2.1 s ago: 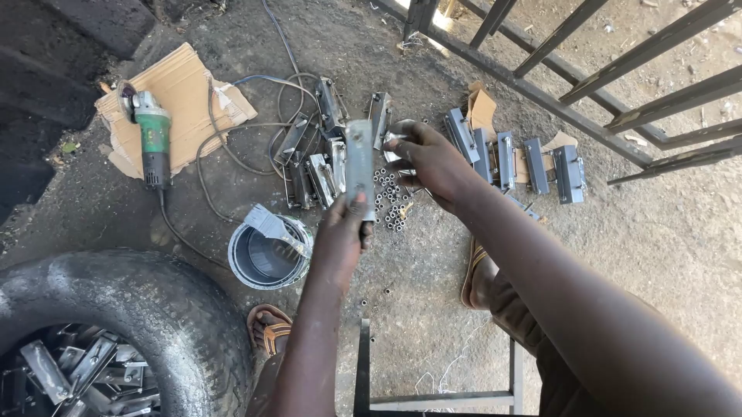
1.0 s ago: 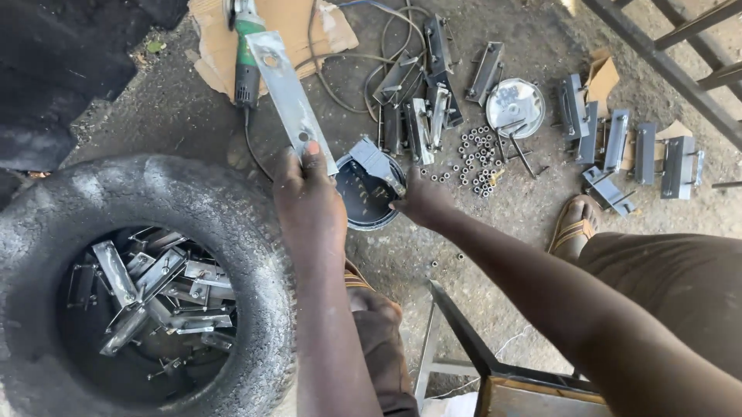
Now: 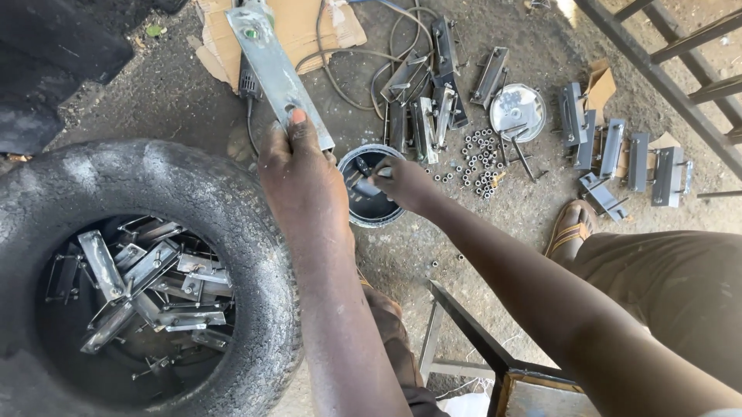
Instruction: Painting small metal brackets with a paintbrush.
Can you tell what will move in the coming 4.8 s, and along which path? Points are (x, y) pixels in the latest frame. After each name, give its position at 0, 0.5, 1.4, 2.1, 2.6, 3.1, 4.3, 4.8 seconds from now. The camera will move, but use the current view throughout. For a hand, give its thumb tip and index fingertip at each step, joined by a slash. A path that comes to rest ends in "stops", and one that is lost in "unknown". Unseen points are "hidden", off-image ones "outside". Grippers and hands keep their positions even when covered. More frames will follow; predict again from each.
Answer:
metal angle bracket with holes: (279, 81) (290, 77) (325, 75) (334, 75) (356, 96) (454, 93) (545, 84) (528, 81)
grey-coated paintbrush: (373, 181) (373, 175) (384, 181) (391, 170) (396, 160) (596, 73) (650, 41) (621, 60)
left hand: (297, 117)/(315, 122) (301, 113)/(324, 123) (330, 112)/(349, 133) (340, 107)/(336, 113) (355, 117)/(363, 134) (433, 106)/(431, 123) (513, 106)/(521, 113) (497, 109)/(499, 113)
right hand: (372, 181)/(377, 177) (373, 180)/(374, 175) (378, 172)/(392, 182) (395, 158)/(393, 166) (405, 136)/(406, 151) (634, 51)/(607, 73) (673, 20)/(652, 14) (643, 62)/(628, 49)

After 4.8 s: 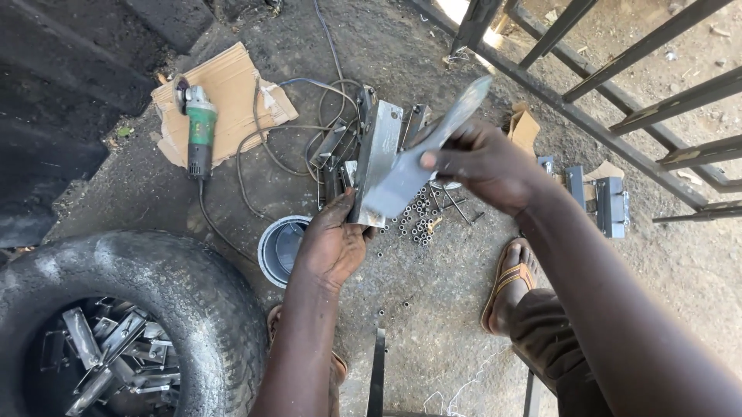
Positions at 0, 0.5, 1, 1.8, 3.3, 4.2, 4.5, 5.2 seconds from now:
metal angle bracket with holes: (378, 163) (379, 162) (378, 165) (390, 185) (381, 183) (383, 173) (381, 191) (386, 184)
grey-coated paintbrush: (425, 151) (419, 138) (405, 165) (455, 103) (490, 85) (502, 82) (462, 112) (443, 126)
left hand: (353, 190)/(357, 193) (352, 187)/(354, 191) (354, 188)/(356, 190) (360, 200)/(376, 194) (346, 202)/(357, 196) (355, 197)/(365, 196) (373, 226)/(373, 214) (380, 230)/(378, 207)
right hand: (424, 160)/(417, 147) (423, 150)/(417, 137) (403, 181)/(394, 164) (444, 110)/(447, 110) (478, 89)/(488, 88) (482, 84)/(490, 78) (446, 117)/(453, 111) (435, 128)/(439, 123)

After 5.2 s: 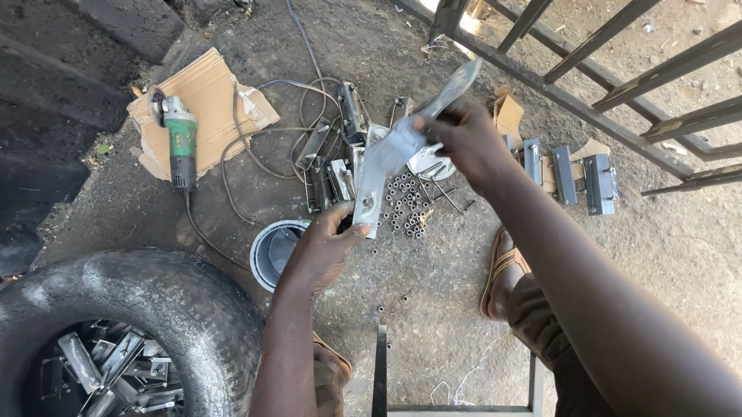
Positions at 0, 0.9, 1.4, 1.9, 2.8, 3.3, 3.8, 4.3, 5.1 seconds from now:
metal angle bracket with holes: (371, 182) (216, 205) (192, 201) (238, 180) (360, 160) (351, 168) (354, 164) (358, 170) (358, 170)
grey-coated paintbrush: (423, 118) (294, 246) (294, 243) (312, 225) (399, 135) (383, 143) (384, 136) (406, 107) (435, 85)
left hand: (369, 228)/(365, 205) (216, 244)/(221, 232) (190, 241)/(202, 228) (230, 217)/(236, 209) (343, 189)/(345, 182) (329, 198)/(330, 189) (330, 195)/(332, 188) (336, 197)/(335, 189) (326, 202)/(330, 192)
right hand: (415, 120)/(419, 115) (296, 250)/(301, 246) (296, 259)/(310, 252) (315, 230)/(323, 215) (399, 129)/(400, 130) (380, 136)/(385, 137) (375, 130)/(380, 129) (402, 102)/(406, 100) (430, 78)/(433, 79)

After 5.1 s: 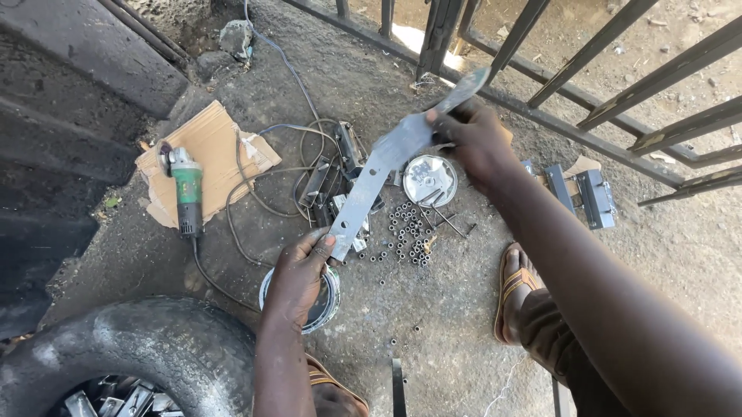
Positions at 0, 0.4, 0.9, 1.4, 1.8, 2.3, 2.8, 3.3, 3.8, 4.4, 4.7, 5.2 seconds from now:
metal angle bracket with holes: (361, 203) (355, 204) (342, 204) (340, 208) (338, 203) (345, 197) (347, 195) (350, 195) (340, 192) (343, 196) (335, 191) (343, 194)
grey-coated paintbrush: (427, 119) (438, 111) (397, 154) (390, 160) (386, 168) (372, 181) (406, 134) (435, 103) (432, 106) (399, 137) (427, 112) (429, 102)
left hand: (332, 236)/(335, 226) (329, 237)/(332, 227) (334, 243)/(330, 227) (330, 243)/(329, 226) (328, 240)/(327, 225) (333, 237)/(333, 222) (328, 233)/(331, 221) (322, 237)/(327, 232) (312, 237)/(327, 228) (315, 237)/(317, 230) (307, 234)/(307, 231) (310, 238)/(321, 233)
right hand: (422, 113)/(425, 114) (432, 107)/(437, 108) (392, 148)/(393, 149) (384, 157)/(387, 159) (378, 163)/(380, 162) (374, 180)/(373, 175) (398, 123)/(398, 120) (439, 97)/(435, 93) (437, 101)/(433, 103) (401, 133)/(389, 124) (434, 100)/(426, 93) (435, 99)/(433, 94)

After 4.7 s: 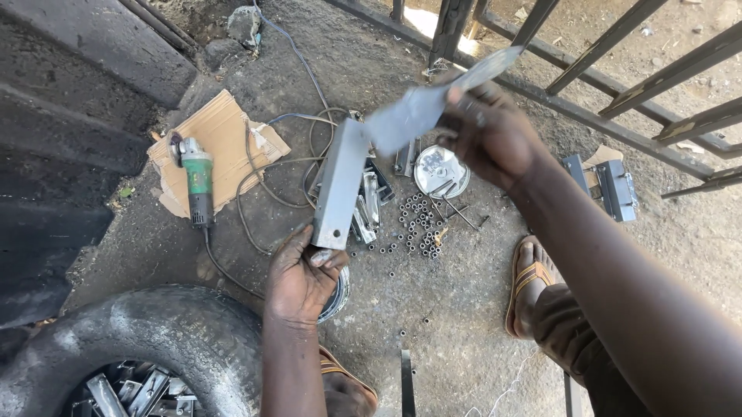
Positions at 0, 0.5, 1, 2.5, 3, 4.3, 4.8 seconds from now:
metal angle bracket with holes: (342, 184) (350, 188) (354, 190) (356, 197) (359, 199) (360, 203) (356, 235)
grey-coated paintbrush: (438, 102) (440, 92) (431, 107) (388, 170) (387, 161) (415, 129) (374, 174)
left hand: (314, 228)/(314, 226) (317, 232)/(328, 227) (333, 228)/(339, 220) (335, 228)/(341, 221) (338, 229)/(342, 221) (334, 231)/(339, 222) (335, 256)/(337, 251)
right hand: (446, 90)/(437, 82) (447, 88)/(445, 83) (437, 101)/(436, 104) (381, 165)/(386, 162) (384, 158)/(387, 153) (412, 126)/(417, 122) (382, 194)/(378, 188)

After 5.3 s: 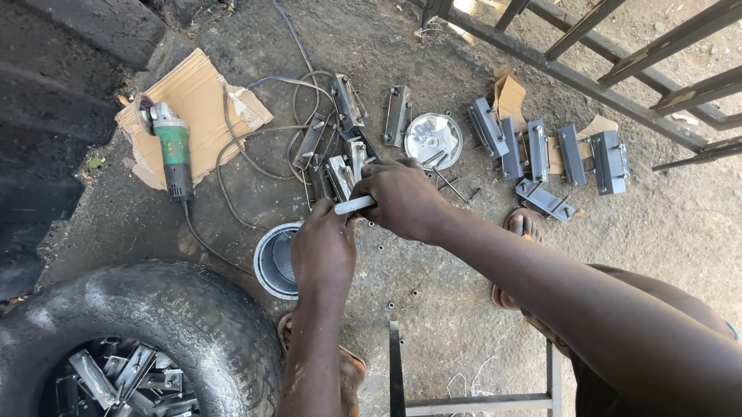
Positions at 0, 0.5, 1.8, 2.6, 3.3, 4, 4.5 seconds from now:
metal angle bracket with holes: (351, 217) hidden (212, 181) (140, 260) (197, 219) (347, 163) (314, 169)
grey-coated paintbrush: (362, 203) (361, 208) (369, 169) (291, 252) (328, 205) (382, 149) (386, 117)
left hand: (349, 227)/(351, 223) (347, 225)/(347, 208) (209, 229)/(212, 230) (132, 296)/(160, 288) (167, 261)/(188, 252) (315, 193)/(321, 190) (280, 204)/(285, 214)
right hand: (359, 214)/(356, 204) (365, 207)/(362, 200) (343, 181)/(354, 170) (285, 258)/(297, 252) (328, 180)/(333, 187) (380, 135)/(384, 141) (381, 106)/(390, 108)

